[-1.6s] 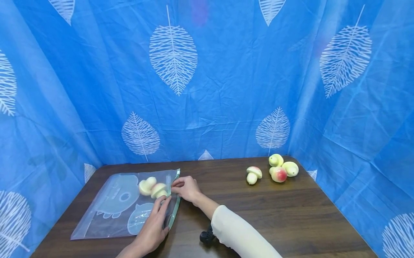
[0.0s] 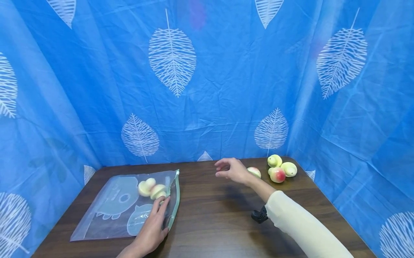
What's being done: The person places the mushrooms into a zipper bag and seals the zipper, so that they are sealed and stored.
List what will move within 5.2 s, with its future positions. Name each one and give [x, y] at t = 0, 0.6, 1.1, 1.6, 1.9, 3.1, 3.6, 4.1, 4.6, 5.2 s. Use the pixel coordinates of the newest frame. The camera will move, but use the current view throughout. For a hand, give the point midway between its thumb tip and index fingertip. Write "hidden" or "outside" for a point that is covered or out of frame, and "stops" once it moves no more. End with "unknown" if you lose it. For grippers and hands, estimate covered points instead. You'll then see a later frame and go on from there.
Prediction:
red-capped toy mushroom: [289, 169] [289, 169] [289, 169] [289, 169] [288, 169] [294, 165] [288, 159] [268, 156] [250, 160] [228, 169]
right hand: [216, 171] [244, 163] [268, 156] [286, 158] [291, 165] [299, 166] [294, 160] [273, 158] [255, 162] [233, 171]

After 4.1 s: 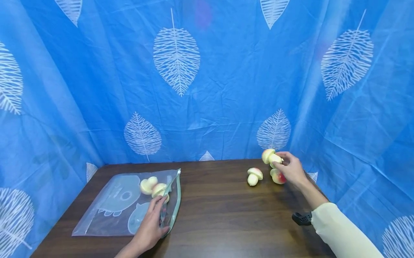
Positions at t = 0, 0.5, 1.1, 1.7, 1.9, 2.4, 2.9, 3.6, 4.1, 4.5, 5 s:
red-capped toy mushroom: [272, 157] [253, 161] [231, 169] [210, 178] [201, 181] [180, 188] [175, 190] [169, 188] [166, 187] stops
right hand: [276, 159] [258, 163] [236, 171] [213, 180] [204, 183] [183, 188] [178, 191] [176, 189] [173, 189] [172, 190] [182, 186]

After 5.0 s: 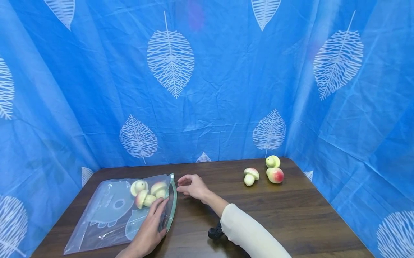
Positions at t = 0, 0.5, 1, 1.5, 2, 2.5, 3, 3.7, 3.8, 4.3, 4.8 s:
red-capped toy mushroom: [275, 175] [275, 175] [275, 175] [275, 175] [275, 175] [275, 175] [275, 175] [275, 175] [275, 175] [274, 171] [264, 164]
right hand: [178, 187] [190, 181] [205, 178] [224, 172] [247, 166] [267, 163] [278, 168] [277, 174] [277, 173] [277, 169] [267, 163]

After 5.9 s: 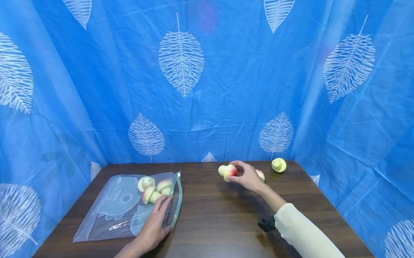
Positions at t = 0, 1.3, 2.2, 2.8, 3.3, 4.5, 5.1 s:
red-capped toy mushroom: [146, 184] [146, 184] [146, 184] [140, 187] [134, 191] [125, 195] [125, 195]
red-capped toy mushroom: [228, 171] [191, 184] [178, 189] [175, 191] [171, 191] [167, 195] [167, 195]
right hand: [230, 171] [193, 184] [181, 190] [178, 191] [178, 190] [193, 184] [214, 176]

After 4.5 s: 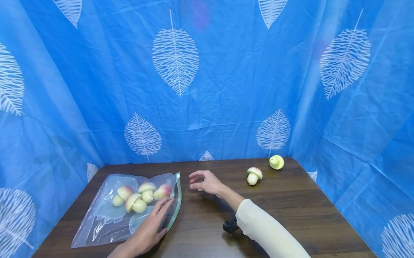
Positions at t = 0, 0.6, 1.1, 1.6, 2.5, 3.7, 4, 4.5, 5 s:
red-capped toy mushroom: [276, 162] [276, 162] [276, 162] [276, 162] [276, 162] [277, 162] [278, 159] [267, 156] [253, 161]
left hand: [171, 216] [169, 213] [167, 212] [167, 210] [167, 213] [165, 208] stops
right hand: [190, 183] [211, 174] [230, 168] [252, 161] [276, 153] [281, 161] [282, 158] [271, 156] [256, 161]

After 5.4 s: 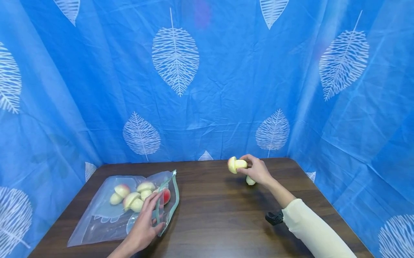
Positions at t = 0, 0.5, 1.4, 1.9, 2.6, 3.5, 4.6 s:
red-capped toy mushroom: [237, 165] [217, 172] [185, 184] [172, 190] [168, 191] [159, 190] [159, 190]
right hand: [240, 165] [220, 172] [187, 183] [175, 190] [173, 191] [174, 189] [210, 175]

